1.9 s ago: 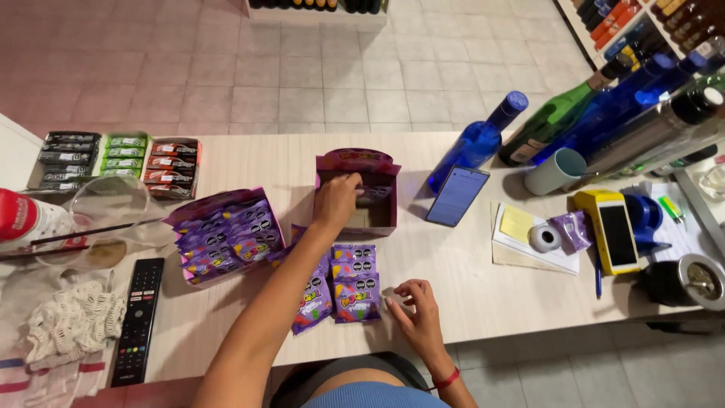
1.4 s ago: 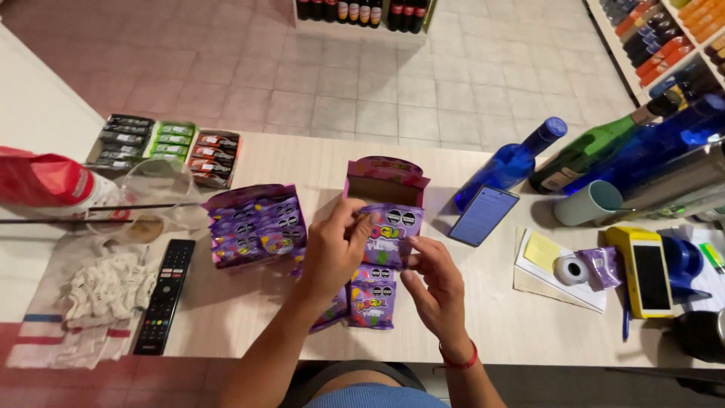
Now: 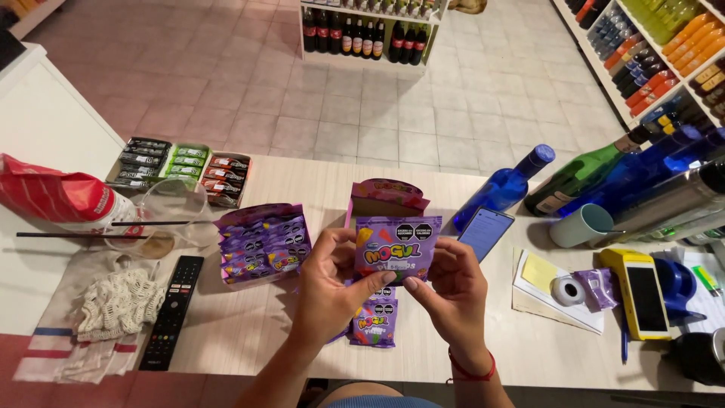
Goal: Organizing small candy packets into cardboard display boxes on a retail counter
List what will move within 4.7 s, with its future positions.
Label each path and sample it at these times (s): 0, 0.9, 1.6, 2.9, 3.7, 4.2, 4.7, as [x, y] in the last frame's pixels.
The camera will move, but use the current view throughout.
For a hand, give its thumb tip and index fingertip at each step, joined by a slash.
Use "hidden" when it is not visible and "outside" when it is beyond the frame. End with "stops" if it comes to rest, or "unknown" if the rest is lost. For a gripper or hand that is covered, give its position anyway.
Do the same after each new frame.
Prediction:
purple Mogul candy packet: [394, 249] [395, 248] [397, 250] [390, 233] [393, 237] [394, 241] [390, 244]
left hand: [394, 275]/[366, 245] [389, 279]/[362, 247] [390, 280]/[362, 250] [383, 265]/[356, 231] [386, 271]/[359, 234] [385, 272]/[357, 239] [380, 277]/[353, 243]

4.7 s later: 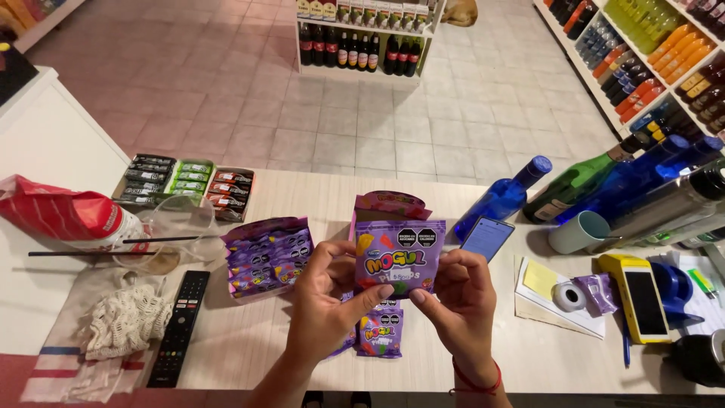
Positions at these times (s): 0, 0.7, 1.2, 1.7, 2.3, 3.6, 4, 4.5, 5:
purple Mogul candy packet: [399, 257] [400, 259] [391, 257] [394, 250] [400, 256] [403, 254] [402, 254] [407, 254] [403, 316]
left hand: [391, 290]/[363, 257] [381, 291]/[352, 254] [392, 301]/[388, 259] [384, 287]/[389, 285] [378, 285]/[381, 257] [382, 282]/[384, 254] [381, 281]/[383, 254] [376, 267]/[378, 246] [399, 332]/[401, 339]
right hand: [414, 292]/[440, 265] [414, 294]/[441, 266] [381, 295]/[400, 283] [406, 291]/[415, 276] [428, 286]/[432, 265] [429, 283]/[433, 261] [428, 284]/[432, 261] [447, 280]/[447, 279] [412, 306]/[412, 301]

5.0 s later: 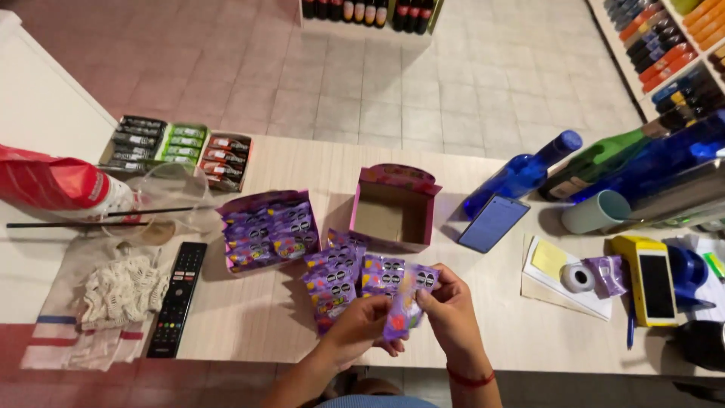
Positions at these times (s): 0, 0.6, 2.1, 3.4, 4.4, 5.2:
purple Mogul candy packet: [408, 300] [383, 326] [391, 278] [373, 187] stops
purple Mogul candy packet: [384, 312] [384, 312] [384, 312] [372, 224] [372, 203] [372, 195]
left hand: [402, 316]/[403, 321] [367, 295]/[370, 283] [401, 309]/[390, 282] [373, 238]/[361, 231] [368, 245]/[366, 235] [361, 241]/[362, 234]
right hand: [418, 291]/[418, 285] [387, 323]/[393, 317] [403, 272]/[404, 268] [382, 220]/[386, 217] [371, 226]/[390, 209] [391, 297]/[387, 289]

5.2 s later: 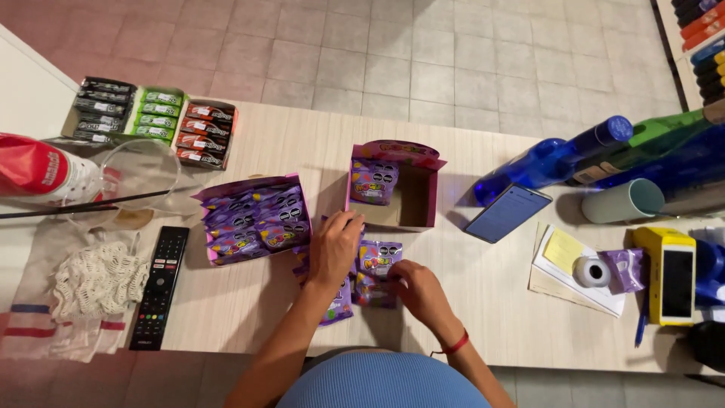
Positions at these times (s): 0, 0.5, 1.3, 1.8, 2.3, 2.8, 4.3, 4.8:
purple Mogul candy packet: [376, 290] [372, 201] [369, 193] [369, 193] [369, 193] [369, 193] hidden hidden
purple Mogul candy packet: [379, 256] [379, 256] [377, 263] [385, 239] [374, 204] [368, 197] stops
purple Mogul candy packet: [338, 304] [338, 304] [338, 304] [338, 304] [338, 304] [338, 304] [382, 224] [373, 206]
left hand: [361, 226]/[362, 218] [361, 226]/[362, 218] [361, 224]/[364, 217] [360, 226]/[362, 219] [361, 224]/[363, 219] [362, 225]/[364, 218] [324, 287]/[310, 281] [333, 265]/[320, 264]
right hand: [391, 288]/[387, 278] [386, 196]/[383, 194] [395, 267]/[385, 250] [396, 242]/[393, 235] [373, 205]/[389, 180] [365, 217]/[389, 190] [412, 228]/[407, 220] [373, 216]/[384, 194]

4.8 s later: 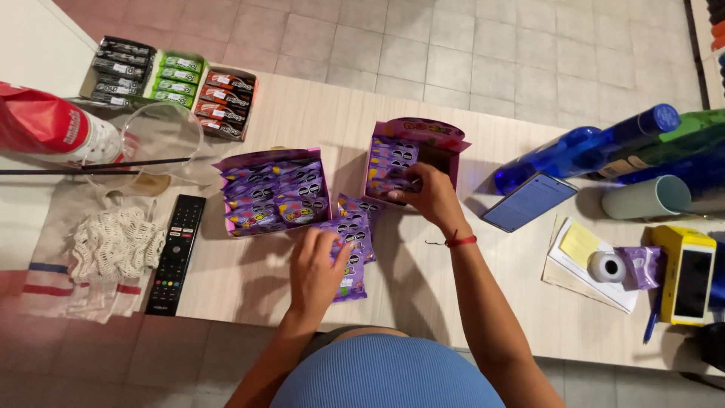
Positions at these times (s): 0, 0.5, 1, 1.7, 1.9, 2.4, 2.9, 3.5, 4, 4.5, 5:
purple Mogul candy packet: [349, 280] [349, 280] [349, 280] [349, 280] [349, 280] [349, 280] [342, 283] [421, 197] [391, 183] stops
left hand: [350, 244]/[337, 242] [397, 190]/[392, 176] [397, 182]/[390, 183] [388, 172]/[392, 158] [387, 162]/[394, 155] [361, 188]/[365, 171] [332, 250]/[321, 249] [344, 253]/[314, 239] [371, 178]/[371, 174] [383, 171]/[380, 165] [384, 174]/[381, 164]
right hand: [392, 198]/[404, 177] [398, 199]/[411, 187] [422, 162]/[422, 160] [420, 166]/[420, 162] [424, 167]/[422, 153] [437, 169]/[439, 147] [348, 280]/[360, 254] [443, 203]/[444, 198] [400, 199]/[413, 196] [402, 196]/[403, 186] [399, 197]/[404, 192]

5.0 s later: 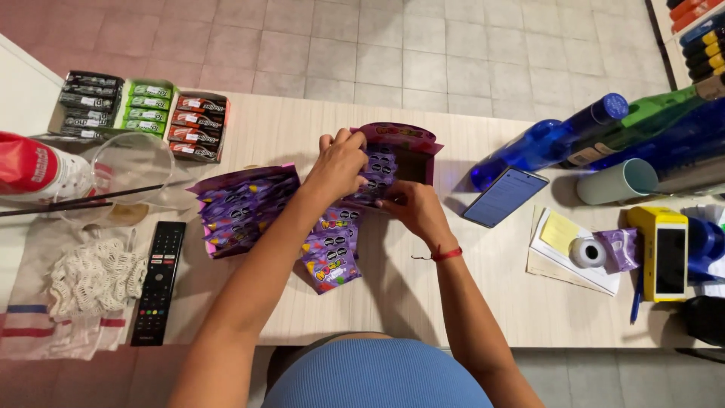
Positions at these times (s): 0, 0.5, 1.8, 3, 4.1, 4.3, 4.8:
purple Mogul candy packet: [332, 270] [332, 270] [371, 268] [413, 171] [406, 166] hidden hidden
purple Mogul candy packet: [332, 245] [332, 245] [332, 245] [327, 267] [424, 164] [408, 166] [400, 169]
purple Mogul candy packet: [335, 231] [335, 231] [328, 242] [332, 238] [345, 271] stops
left hand: [363, 183]/[359, 173] [372, 176]/[366, 174] [328, 259]/[321, 253] [331, 259]/[324, 252] [337, 261]/[340, 255] stops
right hand: [378, 205]/[384, 199] [375, 205]/[383, 217] [398, 268]/[381, 260] [430, 165]/[428, 164] [447, 174]/[441, 172] [433, 169]/[426, 164] [423, 173]/[416, 175]

